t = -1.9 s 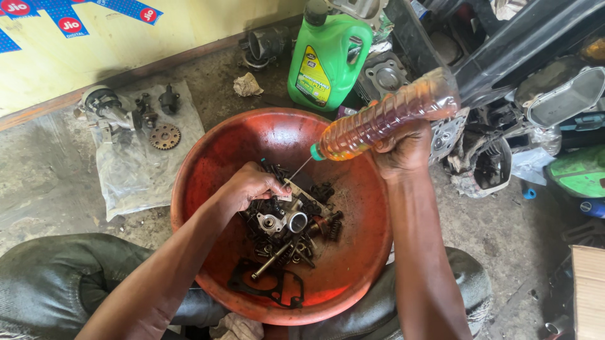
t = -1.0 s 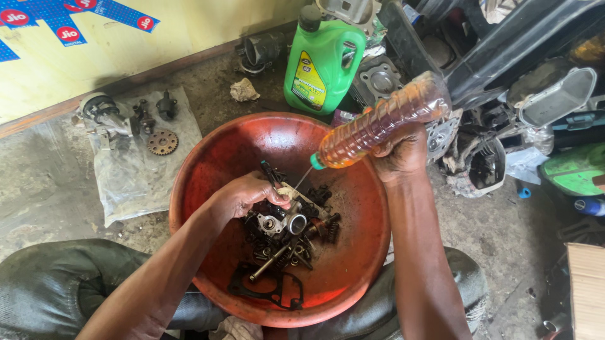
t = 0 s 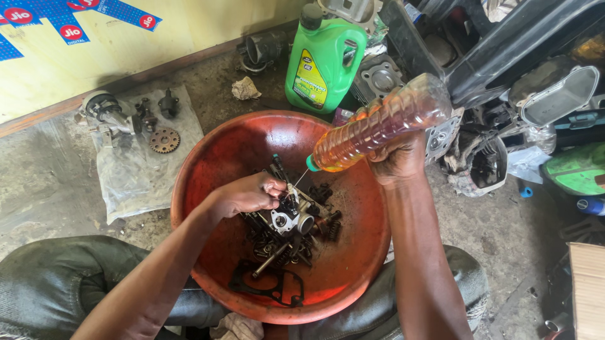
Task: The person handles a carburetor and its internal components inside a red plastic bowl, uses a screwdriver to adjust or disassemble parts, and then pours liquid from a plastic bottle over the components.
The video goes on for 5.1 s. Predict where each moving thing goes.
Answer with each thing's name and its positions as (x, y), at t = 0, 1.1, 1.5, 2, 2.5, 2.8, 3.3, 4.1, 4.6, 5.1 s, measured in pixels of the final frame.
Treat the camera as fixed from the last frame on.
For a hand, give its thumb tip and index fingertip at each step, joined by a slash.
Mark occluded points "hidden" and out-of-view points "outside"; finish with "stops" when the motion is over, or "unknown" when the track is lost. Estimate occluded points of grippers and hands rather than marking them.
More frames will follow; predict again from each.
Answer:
clear plastic bottle with green cap: (381, 123) (385, 126) (390, 123) (385, 127) (386, 134) (384, 135) (383, 134) (395, 130) (411, 122) (405, 122)
silver carburetor with black hose: (289, 216) (299, 205) (299, 195) (292, 182) (291, 178) (287, 178) (280, 183) (289, 189) (293, 175) (291, 178)
left hand: (277, 204)/(284, 190) (293, 188)/(302, 182) (291, 177)/(297, 171) (283, 167)/(290, 158) (277, 168)/(286, 156) (270, 166)/(291, 152) (273, 161)/(284, 154) (285, 158)/(292, 166) (281, 150)/(286, 157) (287, 155)/(286, 156)
right hand: (379, 116)/(386, 104) (401, 106)/(396, 102) (417, 100)/(406, 99) (399, 108)/(399, 104) (408, 116)/(399, 116) (404, 114)/(389, 122) (402, 120)/(394, 116) (423, 122)/(409, 116) (431, 111)/(429, 98) (423, 108)/(418, 107)

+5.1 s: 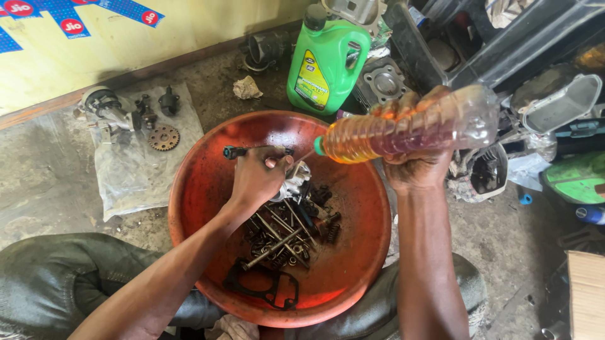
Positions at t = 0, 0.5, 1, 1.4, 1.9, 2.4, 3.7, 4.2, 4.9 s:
clear plastic bottle with green cap: (408, 127) (418, 125) (419, 124) (405, 132) (405, 134) (403, 135) (399, 138) (409, 143) (418, 139)
silver carburetor with black hose: (291, 179) (293, 175) (289, 167) (293, 171) (294, 172) (291, 171) (289, 164) (284, 152) (288, 159)
left hand: (288, 157)/(287, 157) (289, 159)/(291, 154) (271, 156)/(286, 153) (277, 149)/(282, 167) (278, 156)/(284, 169) (275, 156)/(285, 166) (297, 153)/(259, 151) (297, 148)/(261, 136) (287, 137)/(281, 166)
right hand: (427, 114)/(422, 112) (430, 104)/(427, 104) (446, 115)/(434, 107) (433, 115)/(419, 114) (429, 125)/(413, 123) (422, 125)/(414, 121) (429, 131)/(413, 125) (432, 160)/(423, 132) (446, 157)/(433, 127)

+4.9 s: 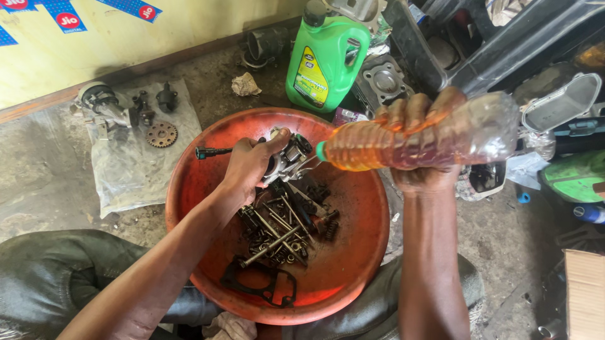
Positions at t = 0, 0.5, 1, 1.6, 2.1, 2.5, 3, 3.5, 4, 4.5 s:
clear plastic bottle with green cap: (419, 137) (429, 133) (433, 124) (406, 129) (410, 129) (411, 130) (417, 128) (424, 131) (423, 125) (421, 125)
silver carburetor with black hose: (286, 157) (280, 163) (282, 169) (280, 183) (294, 187) (294, 185) (291, 180) (291, 177) (291, 174) (280, 184)
left hand: (286, 134)/(280, 164) (273, 133)/(283, 150) (278, 139)/(285, 156) (281, 151)/(291, 165) (293, 158)/(303, 166) (290, 165)/(303, 165) (288, 151)/(295, 155) (286, 153)/(303, 166) (264, 137)/(300, 159) (270, 151)/(298, 172)
right hand: (447, 155)/(434, 125) (466, 143)/(449, 121) (468, 121)/(455, 109) (441, 124)/(424, 114) (446, 116)/(427, 113) (451, 111)/(430, 112) (453, 121)/(436, 117) (470, 129)/(445, 117) (470, 118)/(445, 109) (469, 118)/(447, 117)

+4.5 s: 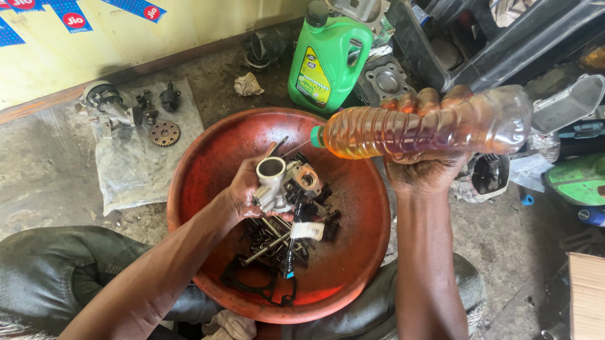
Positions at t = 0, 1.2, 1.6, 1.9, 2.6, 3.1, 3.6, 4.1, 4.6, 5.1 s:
clear plastic bottle with green cap: (423, 126) (416, 133) (414, 137) (409, 141) (407, 136) (397, 144) (394, 133) (402, 134) (420, 115) (417, 118)
silver carburetor with black hose: (282, 183) (285, 190) (284, 193) (284, 177) (287, 175) (279, 181) (280, 177) (279, 170) (285, 164) (297, 166)
left hand: (272, 151)/(299, 171) (281, 152)/(297, 171) (280, 153)/(297, 170) (280, 138)/(291, 163) (286, 141)/(295, 163) (275, 153)/(283, 159) (282, 165)/(288, 143) (293, 160)/(283, 143) (297, 165)/(296, 128) (307, 198)/(312, 147)
right hand: (470, 119)/(448, 118) (445, 125)/(430, 123) (451, 137)/(430, 124) (445, 149)/(424, 131) (431, 124)/(420, 123) (433, 139)/(411, 132) (430, 123)/(414, 117) (424, 122)/(417, 122) (445, 111)/(432, 106) (450, 109)/(433, 109)

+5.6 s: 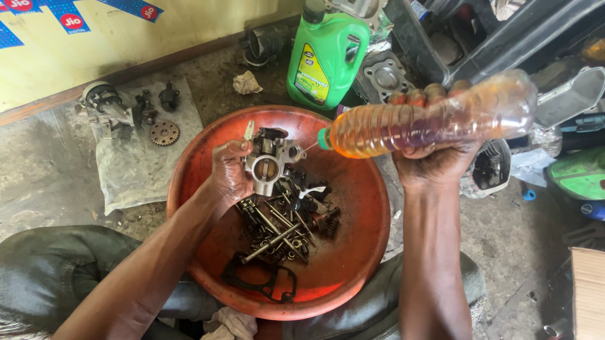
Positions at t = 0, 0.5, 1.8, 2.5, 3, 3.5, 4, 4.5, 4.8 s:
clear plastic bottle with green cap: (428, 119) (441, 120) (421, 124) (413, 125) (402, 128) (419, 123) (432, 117) (424, 119) (415, 122)
silver carburetor with black hose: (270, 161) (264, 171) (278, 156) (280, 158) (283, 161) (277, 164) (279, 155) (277, 152) (280, 149)
left hand: (249, 145)/(273, 140) (237, 149)/(284, 146) (259, 128)/(281, 139) (263, 129)/(286, 141) (265, 132)/(288, 142) (261, 134)/(285, 147) (252, 124)/(290, 140) (260, 131)/(289, 154) (265, 133)/(287, 140)
right hand: (471, 116)/(455, 99) (487, 114)/(467, 102) (459, 126)/(444, 112) (448, 115)/(432, 112) (443, 119)/(423, 113) (458, 106)/(440, 106) (479, 118)/(458, 95) (467, 109)/(447, 102) (451, 111)/(436, 109)

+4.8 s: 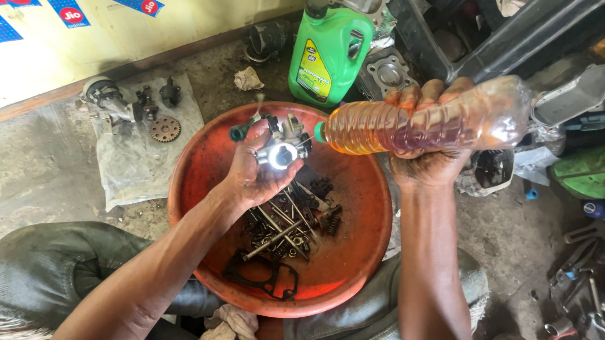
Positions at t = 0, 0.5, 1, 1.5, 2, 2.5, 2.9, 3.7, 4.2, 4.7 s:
clear plastic bottle with green cap: (423, 121) (403, 126) (410, 124) (456, 109) (436, 127) (454, 124) (464, 124) (455, 122) (446, 118) (451, 114)
silver carburetor with black hose: (283, 145) (285, 144) (287, 138) (287, 136) (287, 134) (290, 141) (298, 155) (297, 151) (298, 157) (288, 153)
left hand: (268, 129)/(290, 137) (273, 133)/(295, 144) (273, 140)/(297, 144) (269, 136)/(288, 136) (273, 141)/(289, 141) (274, 165)/(280, 122) (293, 170)/(300, 130) (293, 175)/(294, 125) (292, 184)/(300, 134) (273, 162)/(285, 141)
right hand: (461, 110)/(444, 108) (429, 114)/(417, 115) (447, 101)/(427, 102) (489, 112)/(477, 106) (467, 119)/(453, 116) (495, 121)/(477, 111) (507, 124)/(489, 113) (491, 112)/(476, 110) (489, 106)/(471, 103) (511, 102)/(482, 91)

